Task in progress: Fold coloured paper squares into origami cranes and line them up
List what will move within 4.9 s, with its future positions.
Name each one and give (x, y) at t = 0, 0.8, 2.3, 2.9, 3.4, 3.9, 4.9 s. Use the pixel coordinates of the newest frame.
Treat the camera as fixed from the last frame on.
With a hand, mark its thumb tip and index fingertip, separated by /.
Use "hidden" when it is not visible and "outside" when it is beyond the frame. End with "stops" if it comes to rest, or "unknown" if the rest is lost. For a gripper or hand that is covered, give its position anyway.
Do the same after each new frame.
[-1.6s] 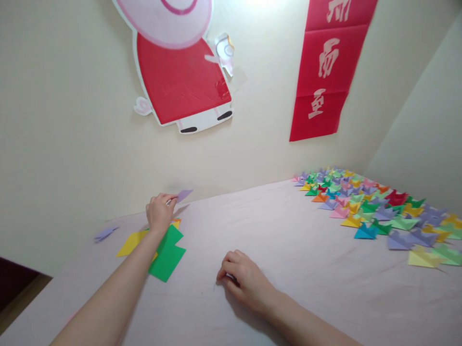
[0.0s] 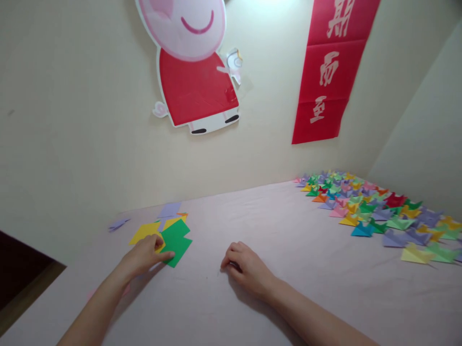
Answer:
yellow paper square: (144, 232) (144, 232) (150, 219) (238, 250) (236, 248) (236, 246) (236, 250)
left hand: (172, 252)/(161, 248) (146, 256)/(136, 252) (154, 208)/(144, 217) (231, 256)/(236, 251) (221, 257)/(228, 251) (221, 261)/(227, 255) (234, 283)/(235, 260)
right hand: (232, 267)/(222, 272) (227, 267)/(223, 275) (232, 262)/(223, 262) (241, 261)/(231, 256) unknown

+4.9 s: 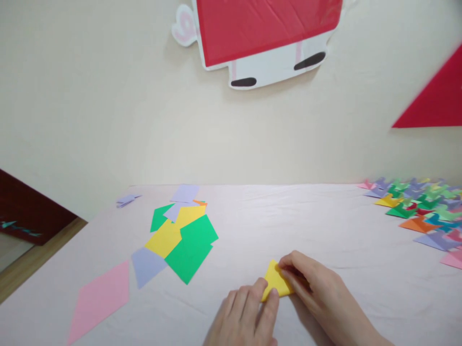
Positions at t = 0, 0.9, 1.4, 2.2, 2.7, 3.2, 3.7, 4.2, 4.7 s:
yellow paper square: (276, 282) (276, 279) (279, 280) (278, 282) (282, 303) (282, 295) (279, 282) stops
left hand: (267, 326)/(272, 295) (273, 325)/(278, 293) (282, 324)/(276, 297) (258, 324)/(253, 301) (264, 316)/(274, 288) (265, 324)/(275, 303) (263, 316)/(274, 296) (270, 326)/(274, 296) outside/(276, 295)
right hand: (287, 270)/(281, 275) (288, 270)/(280, 276) (281, 286)/(279, 274) (308, 284)/(296, 274) (297, 282)/(291, 299) (303, 307)/(294, 321) (292, 277)/(285, 280) (289, 274)/(282, 279) (290, 272)/(283, 278)

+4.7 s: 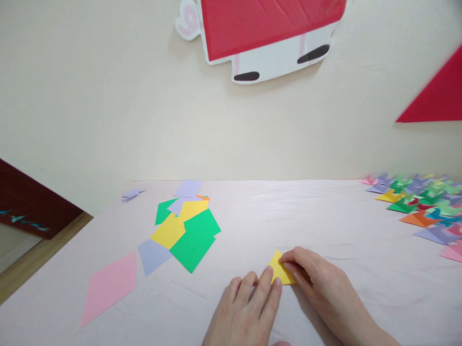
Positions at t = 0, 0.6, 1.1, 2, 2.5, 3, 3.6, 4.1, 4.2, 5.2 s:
yellow paper square: (280, 270) (283, 271) (283, 272) (277, 265) (278, 265) (276, 265) (275, 266) (279, 265) (279, 266) (275, 307)
left hand: (293, 345)/(277, 284) (287, 341)/(265, 286) (283, 340)/(261, 282) (263, 306)/(277, 287) (264, 302)/(276, 280) (271, 308)/(277, 282) (271, 305)/(277, 281) (272, 307)/(275, 280) (271, 307)/(275, 281) (264, 293)/(273, 268)
right hand: (291, 263)/(284, 269) (292, 274)/(286, 255) (309, 272)/(298, 252) (290, 262)/(293, 275) (285, 259)/(288, 266) (283, 256)/(281, 258) (282, 257)/(279, 261) (281, 271)/(279, 263) (280, 271)/(279, 261) (282, 306)/(270, 305)

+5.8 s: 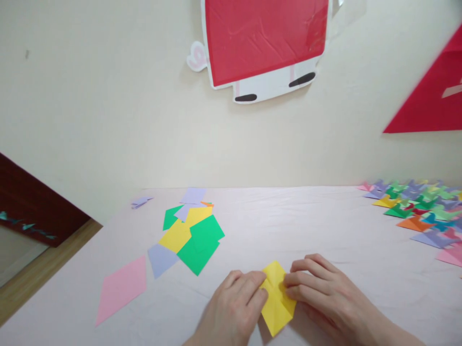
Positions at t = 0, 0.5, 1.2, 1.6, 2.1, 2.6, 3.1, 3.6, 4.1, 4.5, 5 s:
yellow paper square: (276, 297) (274, 288) (275, 285) (274, 285) (274, 286) (272, 284) (275, 284) (273, 286) (279, 274) (263, 227) (261, 233)
left hand: (262, 298)/(267, 299) (247, 298)/(261, 277) (267, 320)/(274, 299) (266, 320)/(276, 299) (268, 320)/(275, 299) (270, 320)/(276, 299) (264, 317)/(265, 301) (262, 336)/(252, 282) (282, 297)/(280, 271) (257, 221)/(256, 216) (261, 228)/(251, 212)
right hand: (296, 298)/(288, 308) (284, 280)/(290, 294) (280, 271)/(278, 280) (279, 271)/(278, 281) (279, 270)/(277, 280) (279, 274)/(274, 281) (288, 290)/(271, 267) (299, 290)/(281, 271) (287, 260)/(291, 270) (279, 232)/(278, 218) (278, 234)/(274, 236)

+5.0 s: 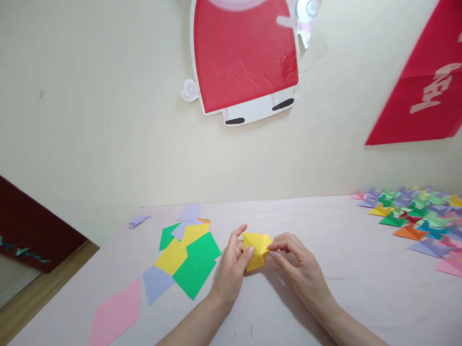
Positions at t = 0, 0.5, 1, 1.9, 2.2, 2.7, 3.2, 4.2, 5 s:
yellow paper square: (256, 250) (257, 266) (260, 260) (262, 252) (260, 243) (267, 250) (267, 254) (269, 263) (262, 258)
left hand: (255, 245)/(246, 227) (254, 245)/(258, 244) (259, 252)/(259, 257) (258, 250)/(254, 259) (262, 252)/(263, 260) (258, 253)/(261, 259) (261, 256)/(264, 261) (262, 253)/(261, 261) (265, 255)/(263, 262)
right hand: (273, 250)/(269, 253) (269, 257)/(267, 262) (269, 252)/(270, 254) (272, 248)/(275, 259) (268, 258)/(270, 265) (274, 255)/(265, 246) (264, 257)/(264, 255) (267, 255)/(273, 260) (267, 253)/(269, 257)

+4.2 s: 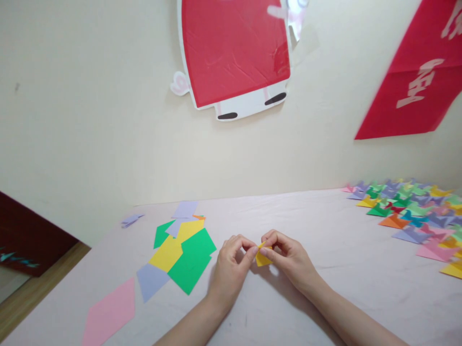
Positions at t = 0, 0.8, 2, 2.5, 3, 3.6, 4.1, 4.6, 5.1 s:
yellow paper square: (263, 256) (256, 251) (265, 268) (265, 267) (267, 269) stops
left hand: (256, 247)/(255, 254) (259, 248)/(257, 255) (269, 297)/(268, 271) (270, 312)/(264, 282) (257, 314)/(265, 281) (266, 317)/(267, 290) (268, 319)/(266, 289) (272, 322)/(271, 282) (275, 326)/(272, 282)
right hand: (261, 248)/(266, 252) (261, 246)/(263, 250) (267, 252)/(262, 254) (274, 262)/(259, 252) (278, 270)/(272, 275) (269, 263)/(270, 270) (269, 264)/(269, 270) (269, 263)/(270, 270) (269, 263)/(268, 265)

